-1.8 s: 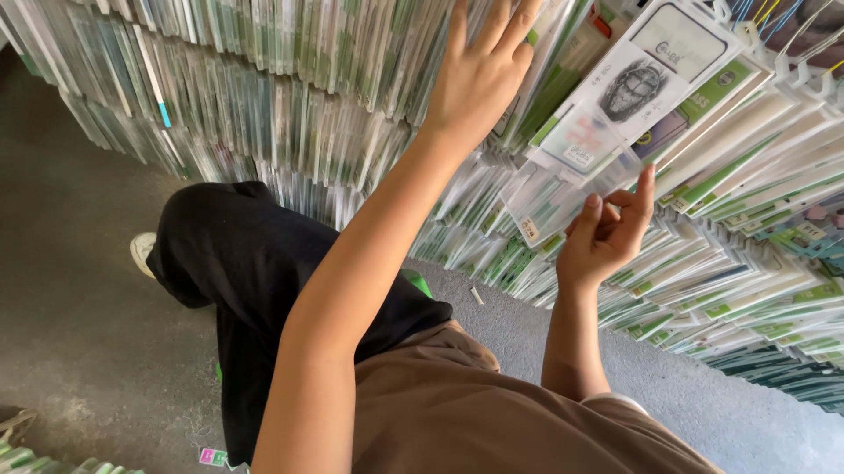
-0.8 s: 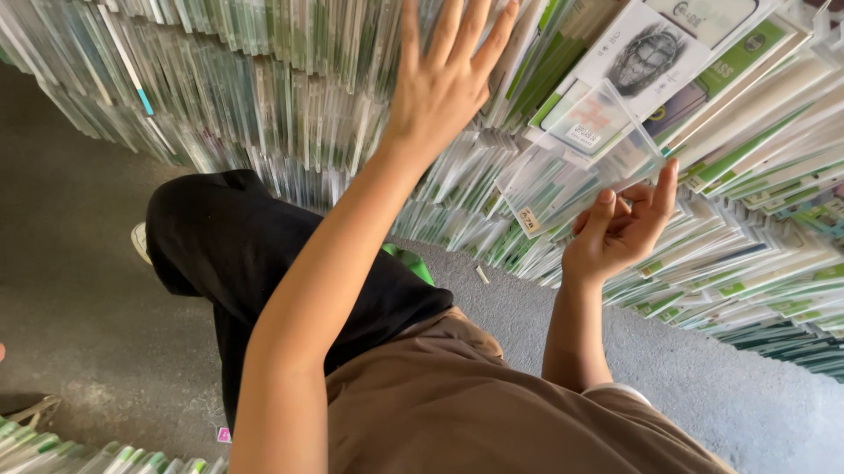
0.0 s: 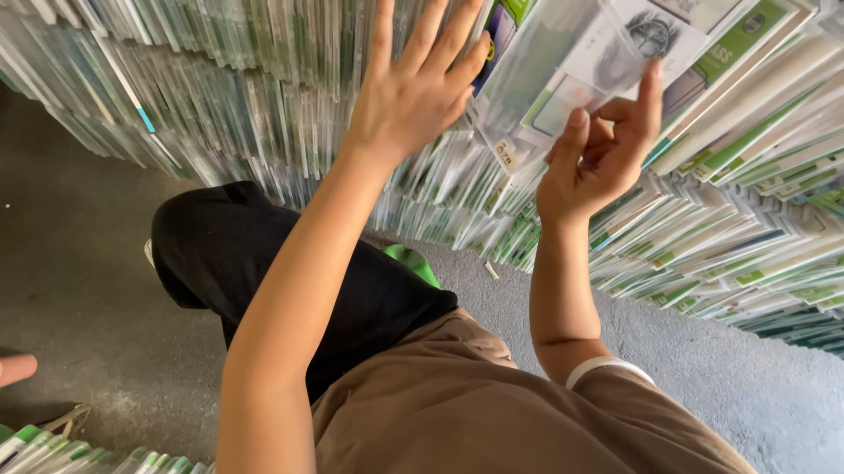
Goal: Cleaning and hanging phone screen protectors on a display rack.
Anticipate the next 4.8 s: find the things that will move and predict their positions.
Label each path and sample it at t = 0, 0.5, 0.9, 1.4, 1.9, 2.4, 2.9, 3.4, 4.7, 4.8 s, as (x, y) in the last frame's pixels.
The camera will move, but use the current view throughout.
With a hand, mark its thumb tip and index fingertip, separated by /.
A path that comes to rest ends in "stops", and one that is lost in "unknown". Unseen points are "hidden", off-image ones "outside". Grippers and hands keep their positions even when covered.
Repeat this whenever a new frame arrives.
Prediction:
clear plastic screen protector sleeve with small label: (561, 82) (525, 54) (537, 35) (552, 23) hidden hidden hidden hidden hidden hidden
green tempered glass screen protector pack: (501, 33) (501, 33) (501, 33) (501, 33) (513, 6) outside outside outside outside outside
left hand: (452, 78)/(468, 41) (445, 83)/(471, 39) (446, 87)/(477, 39) (447, 83)/(482, 37) (506, 109)/(491, 17) (545, 61)/(488, 0) (553, 46)/outside (553, 40)/outside (536, 26)/outside (540, 30)/outside
right hand: (591, 109)/(660, 79) (535, 25)/outside (531, 23)/outside (545, 13)/outside outside outside outside outside outside outside

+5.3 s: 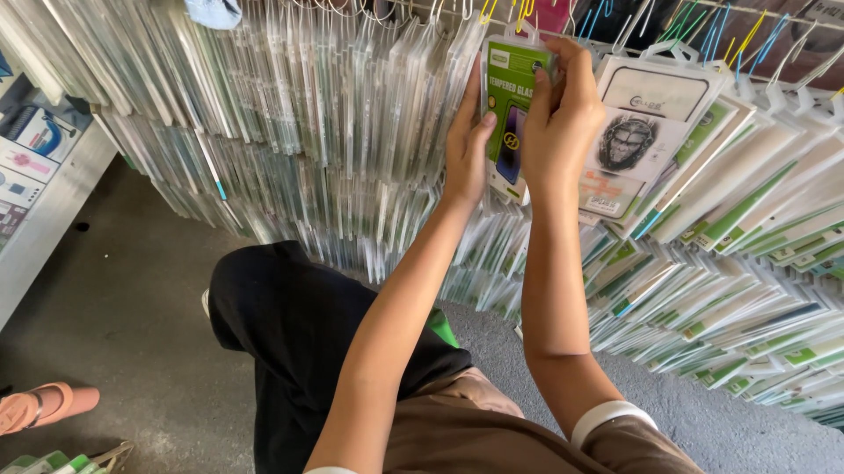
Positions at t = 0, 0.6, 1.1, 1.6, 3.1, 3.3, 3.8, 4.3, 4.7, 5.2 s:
left hand: (496, 116)/(478, 60) (494, 122)/(458, 65) (497, 144)/(463, 74) (505, 148)/(484, 83) (561, 122)/(519, 33) (552, 119)/(515, 39) (542, 124)/(515, 50) (532, 165)/(502, 108) (512, 184)/(484, 136) (493, 203)/(479, 159)
right hand: (543, 74)/(551, 46) (555, 73)/(562, 42) (555, 77)/(563, 49) (528, 102)/(563, 63) (526, 181)/(544, 142) (524, 200)/(526, 160) (512, 214)/(517, 171) (514, 215)/(518, 176) (508, 209)/(506, 178) (484, 190)/(495, 179)

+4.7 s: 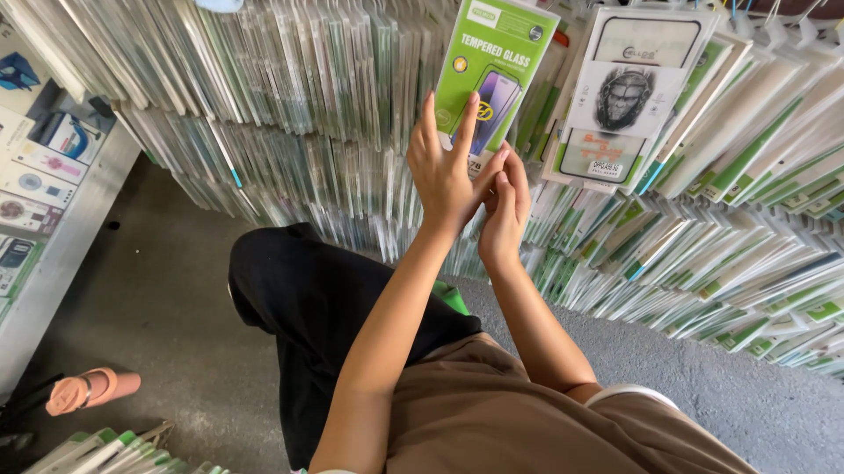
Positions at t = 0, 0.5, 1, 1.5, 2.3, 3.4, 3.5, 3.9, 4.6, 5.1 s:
green tempered glass screen protector pack: (488, 82) (494, 79) (499, 86) (493, 98) (487, 100) (490, 101) (491, 98) (521, 103) (690, 58) (630, 75)
left hand: (505, 147)/(474, 98) (488, 168)/(470, 122) (473, 212)/(455, 175) (435, 170)/(447, 177) (432, 165)/(447, 184) (457, 156)/(464, 182) (457, 155)/(465, 180) (489, 179)/(505, 195) (537, 108)/(550, 50) (507, 103)/(521, 48)
right hand: (503, 174)/(501, 144) (479, 156)/(490, 145) (477, 164)/(485, 150) (487, 173)/(476, 174) (488, 172)/(489, 197) (496, 161)/(498, 195) (496, 162)/(501, 196) (521, 180)/(522, 176) (754, 115)/(759, 145) (675, 134)/(659, 167)

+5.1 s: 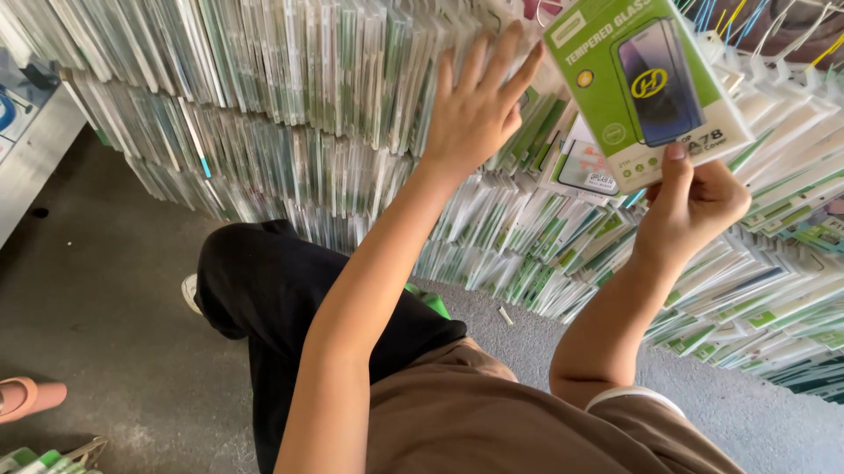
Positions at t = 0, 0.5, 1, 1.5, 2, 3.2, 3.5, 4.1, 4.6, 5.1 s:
green tempered glass screen protector pack: (642, 82) (557, 98) (517, 97) (521, 62) (520, 64) (507, 83) (504, 93) (498, 89) (502, 95) (497, 76)
left hand: (514, 99)/(539, 43) (478, 98)/(488, 62) (477, 96)/(485, 66) (504, 89)/(486, 66) (510, 88)/(486, 73) (505, 81)/(505, 31) (501, 76)/(514, 32) (505, 78)/(509, 23) (507, 82)/(517, 27) (503, 115)/(506, 69)
right hand: (682, 142)/(661, 173) (551, 182)/(554, 191) (487, 178)/(496, 180) (477, 167)/(524, 115) (506, 93)/(558, 41) (511, 37)/outside (519, 26)/outside (516, 18)/outside (517, 35)/outside (508, 153)/(536, 110)

